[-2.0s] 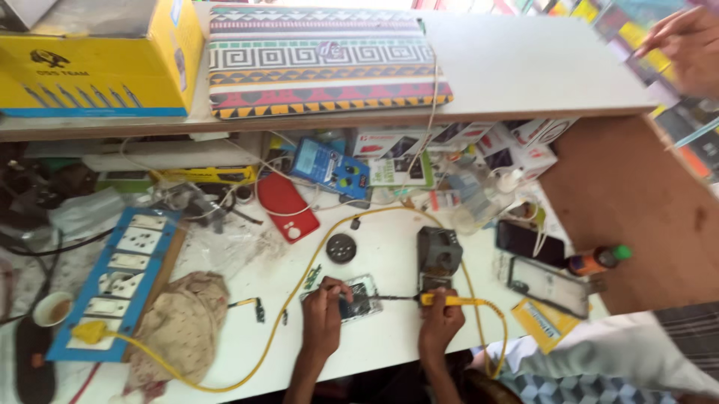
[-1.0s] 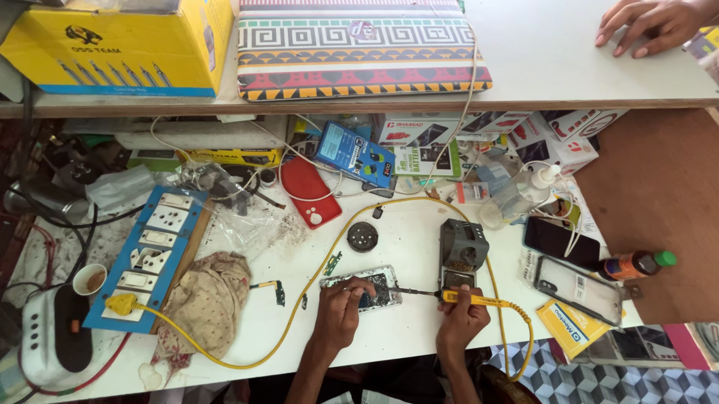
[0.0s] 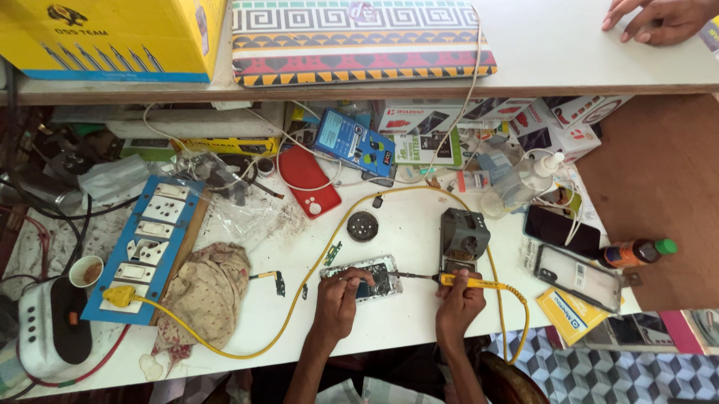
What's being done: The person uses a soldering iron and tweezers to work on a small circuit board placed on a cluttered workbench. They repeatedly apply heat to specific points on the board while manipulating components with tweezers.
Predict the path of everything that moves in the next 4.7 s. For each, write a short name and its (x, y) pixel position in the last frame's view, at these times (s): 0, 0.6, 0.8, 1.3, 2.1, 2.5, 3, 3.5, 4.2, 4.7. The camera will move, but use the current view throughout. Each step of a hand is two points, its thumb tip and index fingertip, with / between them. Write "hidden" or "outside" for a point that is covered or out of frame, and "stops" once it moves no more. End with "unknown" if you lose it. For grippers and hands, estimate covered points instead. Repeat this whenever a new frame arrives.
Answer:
left hand: (356, 276)/(370, 284) (355, 273)/(368, 284) (353, 274)/(363, 283) (355, 268)/(364, 276) (354, 266)/(362, 278) (355, 269)/(362, 281) (355, 268)/(362, 279) (357, 269)/(362, 278) (340, 267)/(354, 268) (336, 269)/(351, 268)

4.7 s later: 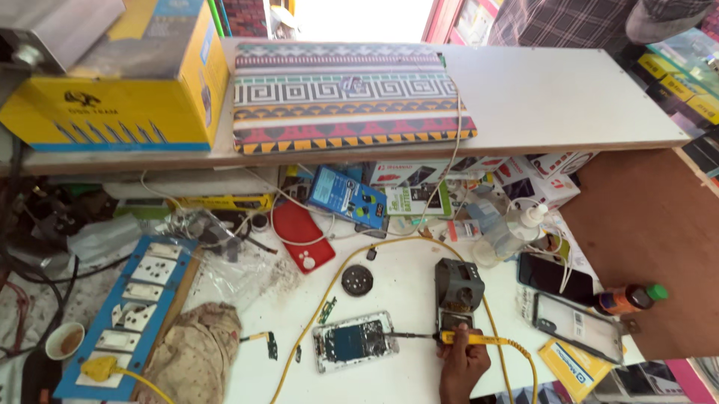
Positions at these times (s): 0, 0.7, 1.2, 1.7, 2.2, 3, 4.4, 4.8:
metal tweezers: hidden hidden hidden (348, 355) (352, 331) (343, 331) stops
left hand: (335, 333)/(350, 331) (332, 366)/(349, 360) (320, 352)/(342, 349) (334, 341)/(354, 336) (342, 327)/(352, 326) (347, 329)/(353, 329) (343, 332)/(348, 336) (344, 331)/(348, 337)

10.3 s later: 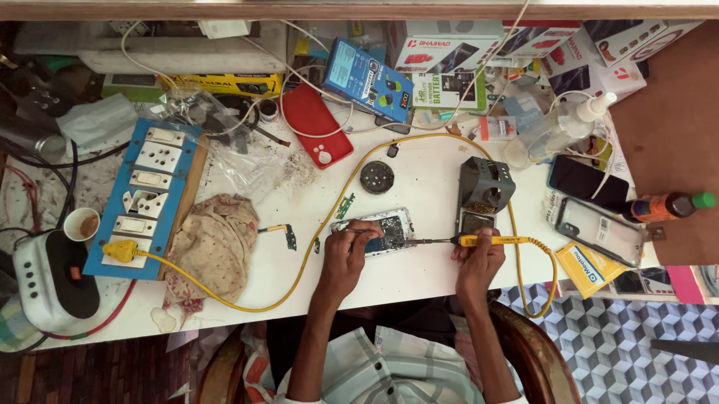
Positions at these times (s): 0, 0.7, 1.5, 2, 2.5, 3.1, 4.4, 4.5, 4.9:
left hand: (369, 231)/(375, 232) (369, 230)/(376, 233) (368, 229)/(374, 234) (367, 228)/(374, 232) (367, 228)/(373, 232) (365, 223)/(372, 224) (359, 220)/(367, 217) (362, 221)/(370, 218) (339, 215)/(351, 209)
right hand: (488, 229)/(473, 236) (491, 228)/(474, 235) (486, 226)/(469, 234) (484, 225)/(467, 235) (494, 225)/(477, 237) (503, 230)/(489, 232) (496, 230)/(479, 227) (497, 230)/(482, 228) (493, 230)/(482, 235)

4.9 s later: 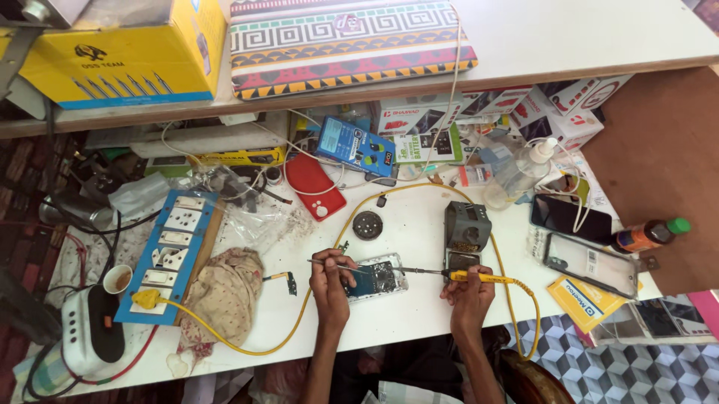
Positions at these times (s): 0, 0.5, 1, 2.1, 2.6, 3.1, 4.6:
yellow soldering iron: (457, 275) (460, 276) (459, 275) (456, 273) (447, 272) (449, 274) (432, 330)
metal tweezers: (339, 266) (354, 255) (357, 256) (353, 259) stops
left hand: (328, 259)/(340, 255) (347, 249)/(357, 251) (351, 252)/(358, 256) stops
right hand: (474, 266)/(465, 272) (479, 268)/(470, 271) (476, 266)/(468, 270) (475, 265)/(464, 265) (464, 263)/(455, 268) (465, 264)/(457, 270) (429, 337)/(441, 335)

